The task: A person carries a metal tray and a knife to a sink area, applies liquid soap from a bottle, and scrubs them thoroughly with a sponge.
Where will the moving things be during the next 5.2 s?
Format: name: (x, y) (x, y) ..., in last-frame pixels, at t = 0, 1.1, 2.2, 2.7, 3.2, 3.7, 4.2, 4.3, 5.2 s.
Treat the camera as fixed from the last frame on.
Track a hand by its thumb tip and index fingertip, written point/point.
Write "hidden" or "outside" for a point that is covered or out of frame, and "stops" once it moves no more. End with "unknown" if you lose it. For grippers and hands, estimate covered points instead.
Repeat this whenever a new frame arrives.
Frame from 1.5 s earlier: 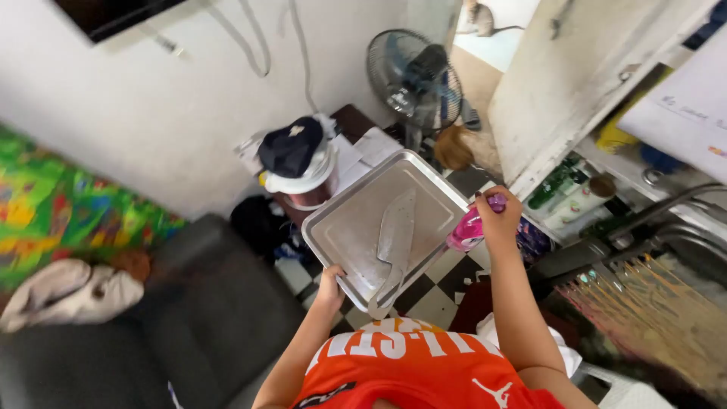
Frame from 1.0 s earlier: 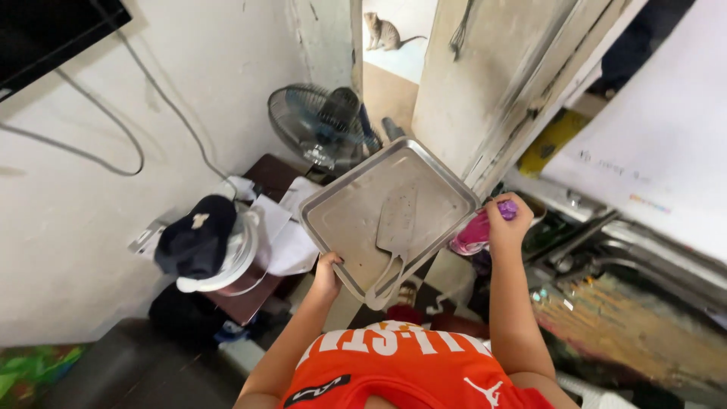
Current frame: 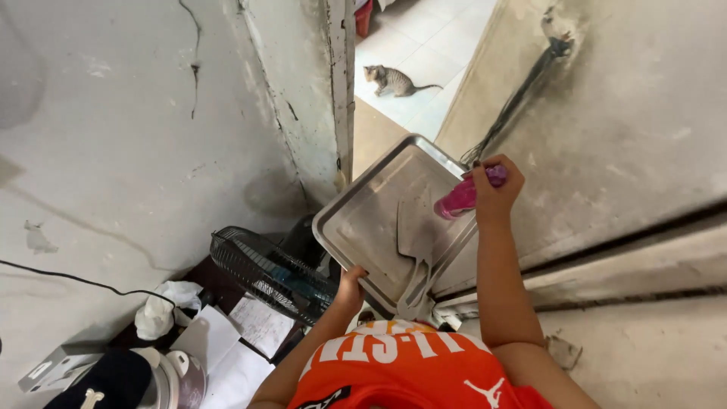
rectangular metal tray: (398, 225) (403, 151) (376, 66) (401, 15) outside outside outside outside outside
wide steel knife: (416, 248) (412, 160) (387, 71) (410, 21) outside outside outside outside outside
pink dish soap bottle: (465, 195) (475, 85) (462, 37) outside outside outside outside outside outside
left hand: (374, 277)/(360, 247) (383, 192)/(373, 193) (364, 103)/(360, 101) (381, 43)/(377, 45) outside outside outside outside outside
right hand: (471, 165)/(474, 171) (479, 63)/(483, 69) (463, 21)/(465, 23) outside outside outside outside outside outside

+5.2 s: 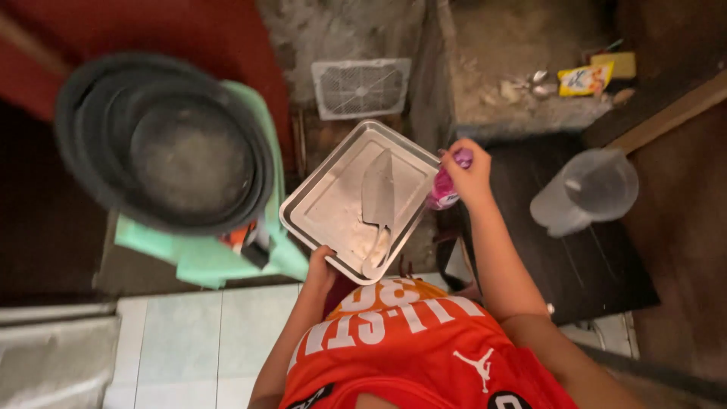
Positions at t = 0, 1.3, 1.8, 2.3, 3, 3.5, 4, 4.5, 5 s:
rectangular metal tray: (363, 201) (481, 37) (486, 49) (487, 36) (491, 26) outside stops
wide steel knife: (377, 206) outside outside outside outside outside stops
pink dish soap bottle: (448, 183) (559, 15) (544, 41) (543, 97) (553, 146) (566, 46) outside outside outside
left hand: (334, 250)/(335, 235) (445, 45)/(445, 51) (451, 50)/(451, 59) (447, 37)/(432, 57) (446, 22)/(434, 38) (494, 12)/(516, 9) outside outside outside
right hand: (441, 154)/(448, 156) outside (563, 32)/(564, 35) (569, 99)/(564, 100) (568, 147)/(571, 150) (571, 44)/(587, 48) outside outside outside

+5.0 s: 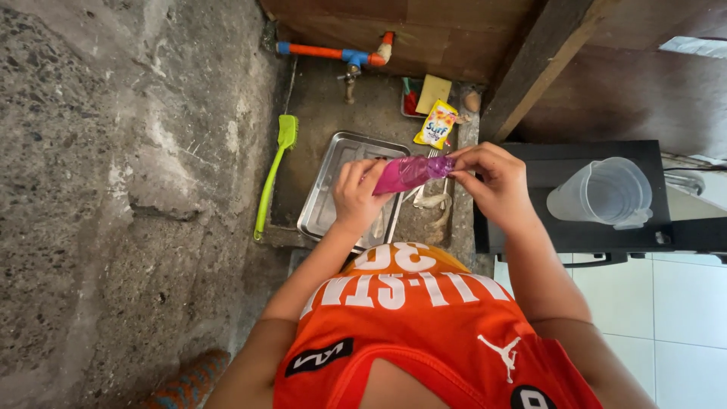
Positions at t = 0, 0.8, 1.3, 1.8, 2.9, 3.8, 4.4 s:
pink dish soap bottle: (410, 174) (414, 182) (411, 176) (412, 179) (417, 181) (413, 191) (406, 187)
left hand: (392, 184)/(384, 164) (410, 201)/(396, 178) (412, 204)/(395, 179) (414, 208)/(394, 181) (404, 203)/(392, 181) (397, 201)/(389, 185) (395, 202)/(383, 181)
right hand: (449, 169)/(455, 171) (449, 168)/(455, 171) (416, 190)/(418, 189) (507, 150)/(507, 152) (460, 176)/(445, 156) (451, 181)/(434, 171) (445, 176)/(436, 163)

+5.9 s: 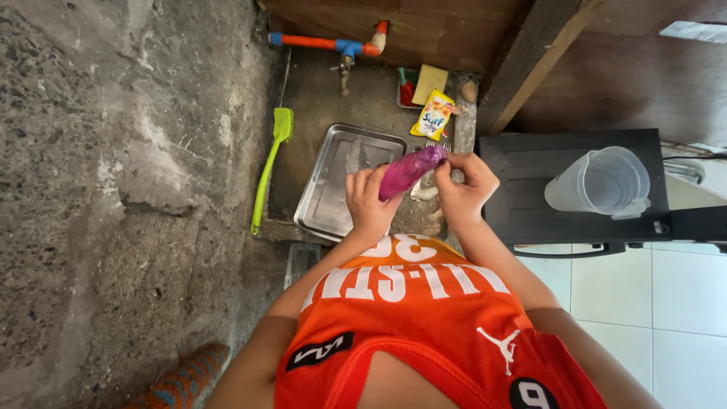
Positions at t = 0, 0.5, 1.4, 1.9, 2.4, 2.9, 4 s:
pink dish soap bottle: (409, 172) (410, 177) (412, 187) (408, 198) (408, 205) (413, 185) (412, 205)
left hand: (398, 191)/(387, 169) (415, 202)/(404, 178) (416, 215)/(408, 188) (410, 222)/(410, 199) (406, 227)/(412, 185) (424, 222)/(403, 169) (407, 239)/(427, 205)
right hand: (445, 159)/(442, 161) (444, 161)/(444, 149) (443, 147)/(443, 152) (441, 151)/(440, 156) (441, 157)/(444, 175) (436, 156)/(436, 177) (438, 166)/(435, 175)

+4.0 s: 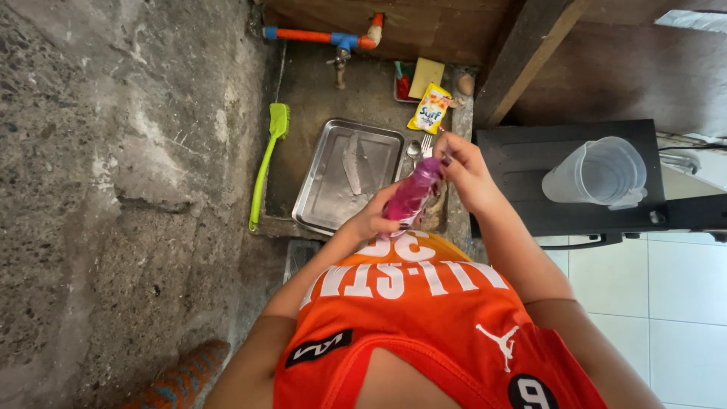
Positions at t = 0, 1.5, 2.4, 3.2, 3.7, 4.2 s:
pink dish soap bottle: (411, 197) (416, 215) (414, 212) (403, 208) (394, 200) (408, 180)
left hand: (407, 232)/(426, 197) (407, 239)/(420, 183) (414, 223)/(409, 182) (397, 203)/(396, 185) (382, 189)/(391, 181) (394, 164)/(410, 161)
right hand: (437, 157)/(435, 166) (461, 195)/(470, 215) (474, 166)/(457, 163) (454, 205)/(447, 203) (452, 217)/(444, 220) (460, 203)/(458, 199)

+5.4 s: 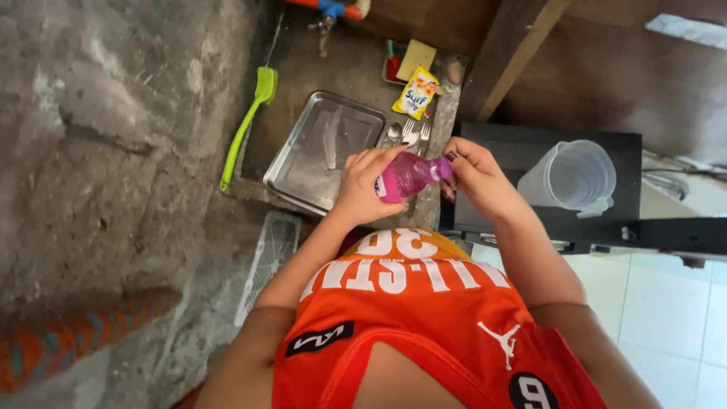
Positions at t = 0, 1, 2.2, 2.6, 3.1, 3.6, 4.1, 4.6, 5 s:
pink dish soap bottle: (409, 177) (398, 183) (399, 197) (402, 187) (398, 160) (366, 175) (355, 182) (381, 189) (357, 186)
left hand: (400, 205)/(405, 147) (409, 215)/(390, 170) (403, 223)/(409, 193) (409, 209)/(403, 179) (397, 176)/(395, 159) (378, 189)/(372, 169) (368, 194)/(360, 174) (385, 214)/(373, 177) (353, 213)/(353, 173)
right hand: (448, 156)/(446, 173) (422, 156)/(420, 167) (421, 161)/(435, 171) (421, 156)/(430, 172) (383, 191)/(395, 194) (427, 154)/(432, 155) (427, 175)/(427, 175) (404, 169)/(401, 160) (384, 172)/(376, 166)

